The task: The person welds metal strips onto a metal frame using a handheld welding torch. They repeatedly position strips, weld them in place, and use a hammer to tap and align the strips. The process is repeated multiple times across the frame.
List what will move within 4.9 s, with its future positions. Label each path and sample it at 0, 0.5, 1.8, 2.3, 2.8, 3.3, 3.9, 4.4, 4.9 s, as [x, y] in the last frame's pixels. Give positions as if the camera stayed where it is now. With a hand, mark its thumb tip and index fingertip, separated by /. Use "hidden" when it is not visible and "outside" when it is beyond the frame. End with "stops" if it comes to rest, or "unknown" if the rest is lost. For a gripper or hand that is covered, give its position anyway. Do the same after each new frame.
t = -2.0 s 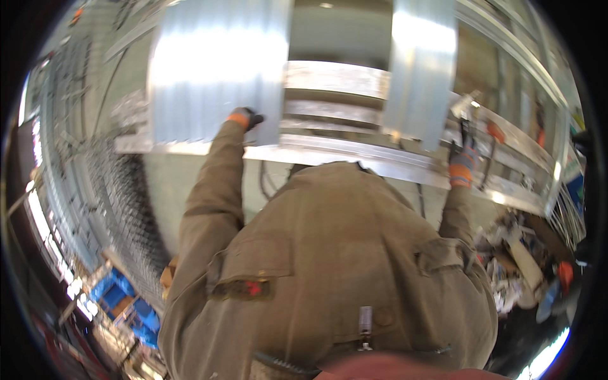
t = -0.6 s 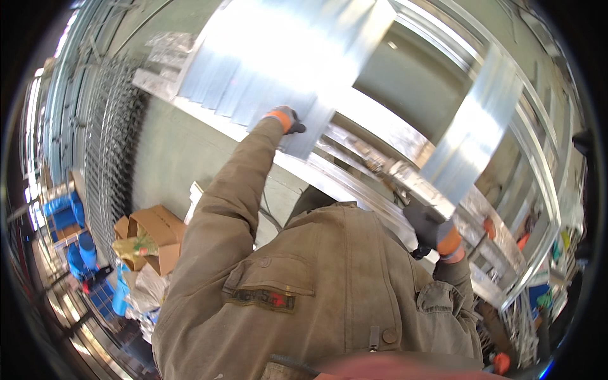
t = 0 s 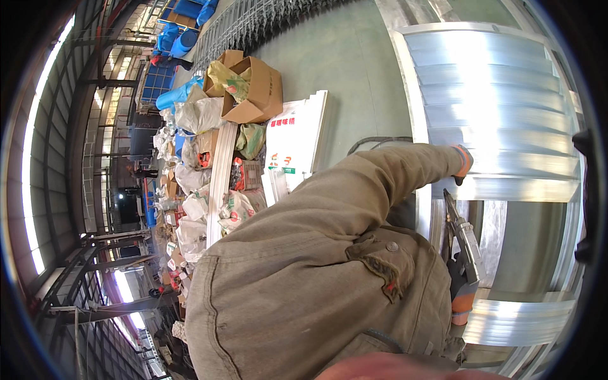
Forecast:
handheld welding torch: [467, 245] [463, 234] [459, 233] [461, 235] [456, 234] [450, 233] stops
long metal strip: [513, 188] [502, 189] [491, 197] [487, 192] [486, 191] [489, 201] stops
left hand: [458, 183]/[457, 169] [453, 180]/[453, 167] [452, 183]/[447, 173] [446, 191]/[445, 168] [448, 192]/[446, 164] [456, 193]/[452, 172] [454, 195]/[450, 172] [456, 191]/[451, 171] [454, 186]/[450, 171]
right hand: [451, 266]/[456, 255] [450, 250]/[458, 237] [448, 247]/[454, 234] [451, 247]/[456, 234] [448, 248]/[451, 237] [441, 246]/[444, 237] [439, 247]/[442, 238] stops

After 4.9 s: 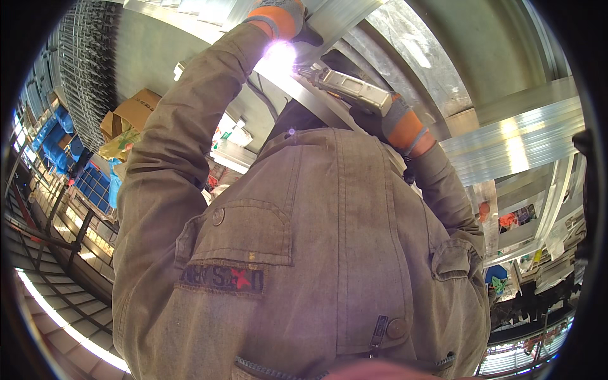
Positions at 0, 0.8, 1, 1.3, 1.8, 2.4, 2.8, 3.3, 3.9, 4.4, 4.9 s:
handheld welding torch: [351, 87] [355, 89] [356, 90] [359, 91] [362, 93] [439, 170] [439, 214] [431, 209] [428, 205] [428, 202] [432, 198]
long metal strip: hidden hidden hidden hidden hidden hidden [490, 116] [488, 76] [517, 75] [515, 70] [495, 34]
long metal strip: [337, 19] [335, 19] [335, 19] [336, 19] [337, 19] outside outside stops
left hand: [312, 31]/[295, 21] [316, 33]/[299, 21] [325, 36]/[307, 25] [308, 27]/[293, 21] [315, 37]/[291, 25] [348, 34]/[326, 20] [440, 140]/[424, 113] [423, 99]/[420, 85] [423, 121]/[444, 81] [422, 116]/[439, 75] [413, 64]/[418, 50]
right hand: [354, 113]/[351, 99] [358, 113]/[356, 100] [359, 114]/[356, 100] [362, 115]/[358, 99] [366, 118]/[364, 100] [420, 178]/[437, 169] [420, 212]/[428, 211] [414, 206]/[425, 209] [412, 203]/[429, 202] [410, 202]/[426, 201] [412, 201]/[426, 198]

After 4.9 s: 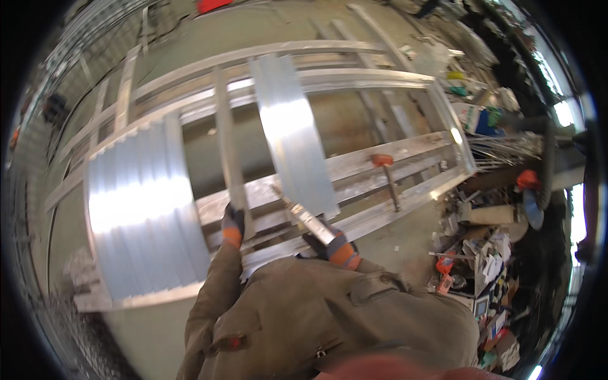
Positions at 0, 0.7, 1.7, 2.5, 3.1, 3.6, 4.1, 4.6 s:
handheld welding torch: [309, 219] [304, 221] [296, 223] stops
long metal strip: [229, 147] [211, 176] [205, 190] stops
left hand: [243, 209]/[237, 202] [218, 229]/[216, 230] [213, 239]/[211, 239] stops
right hand: [307, 236]/[310, 224] [301, 237]/[306, 225] [294, 239]/[298, 227] stops

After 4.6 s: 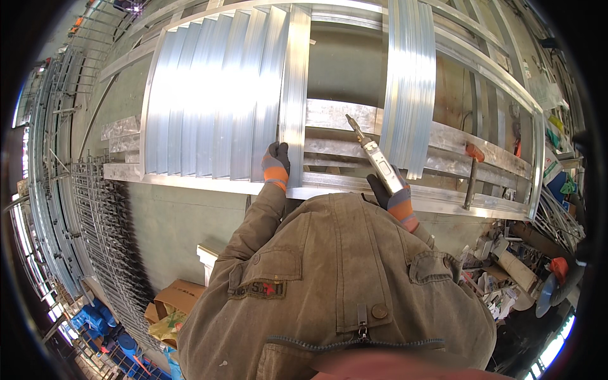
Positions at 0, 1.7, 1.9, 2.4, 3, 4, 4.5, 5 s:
handheld welding torch: [380, 164] [367, 164] [369, 168] [369, 169] [367, 170] [377, 176] [384, 181] [379, 177]
long metal strip: [295, 92] [290, 123] [291, 126] [288, 123] [288, 134] [290, 136] [293, 141] [291, 144]
left hand: [284, 144]/[279, 143] [286, 155]/[275, 155] [286, 155]/[274, 157] [296, 161]/[274, 157] [284, 160]/[270, 160] [288, 162]/[274, 161] stops
right hand: [371, 178]/[380, 167] [359, 177]/[366, 167] [359, 181]/[366, 171] [359, 184]/[366, 171] [362, 183]/[364, 172] [370, 191]/[370, 186] [377, 196]/[375, 198] [372, 190]/[372, 192]

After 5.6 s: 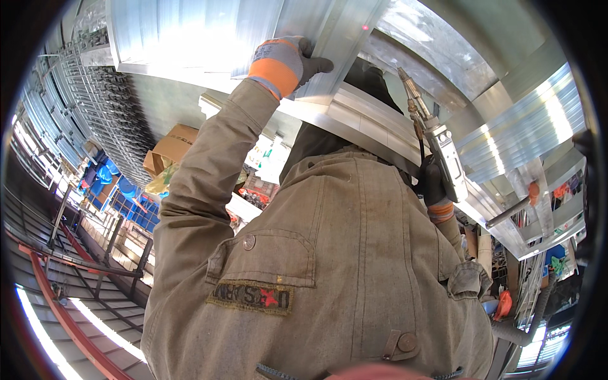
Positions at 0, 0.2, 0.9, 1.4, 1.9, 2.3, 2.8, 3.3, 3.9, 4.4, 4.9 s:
handheld welding torch: [443, 152] [442, 152] [443, 155] [445, 164] [442, 154] [445, 152] [475, 179] [544, 227] [536, 179] [525, 165] [525, 165]
orange-headed hammer: [521, 202] [521, 202] [521, 202] [521, 202] [521, 202] [521, 202] [521, 202] [521, 202] [521, 202] [521, 202] [574, 206]
long metal strip: [345, 36] [346, 36] [348, 42] [349, 40] [346, 39] [343, 38] outside outside outside outside outside
left hand: [330, 66]/[308, 60] [329, 67]/[307, 58] [332, 73]/[304, 69] [330, 72]/[300, 72] [331, 70]/[303, 66] [329, 67]/[304, 60] [332, 63]/[308, 50] [328, 58]/[303, 39] [328, 57]/[294, 34] [331, 57]/[300, 36] [334, 60]/[306, 39]
right hand: [427, 165]/[423, 164] [428, 164]/[424, 163] [430, 176]/[425, 168] [428, 183]/[419, 173] [428, 176]/[426, 167] [429, 170]/[426, 165] [453, 190]/[460, 174] [528, 206]/[535, 206] [523, 164]/[526, 165] [515, 192]/[523, 203] [562, 191]/[561, 192]

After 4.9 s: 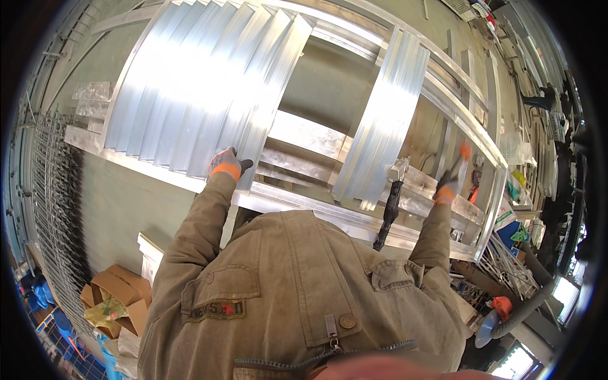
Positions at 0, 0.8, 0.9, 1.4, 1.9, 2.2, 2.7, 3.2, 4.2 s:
orange-headed hammer: [460, 162] [335, 37] [339, 34] [331, 35] [317, 57] [317, 57] [322, 36] [331, 31] [289, 153]
long metal strip: [269, 98] [271, 101] [271, 101] [272, 101] [275, 96] [275, 97] [272, 100] [271, 99] [254, 139]
right hand: [446, 168]/[448, 172] [362, 39]/[363, 37] [363, 35]/[364, 35] [347, 44]/[354, 50] [324, 62]/[314, 65] [321, 59]/[313, 63] [342, 51]/[350, 47] [351, 39]/[359, 39] [306, 170]/[292, 181]

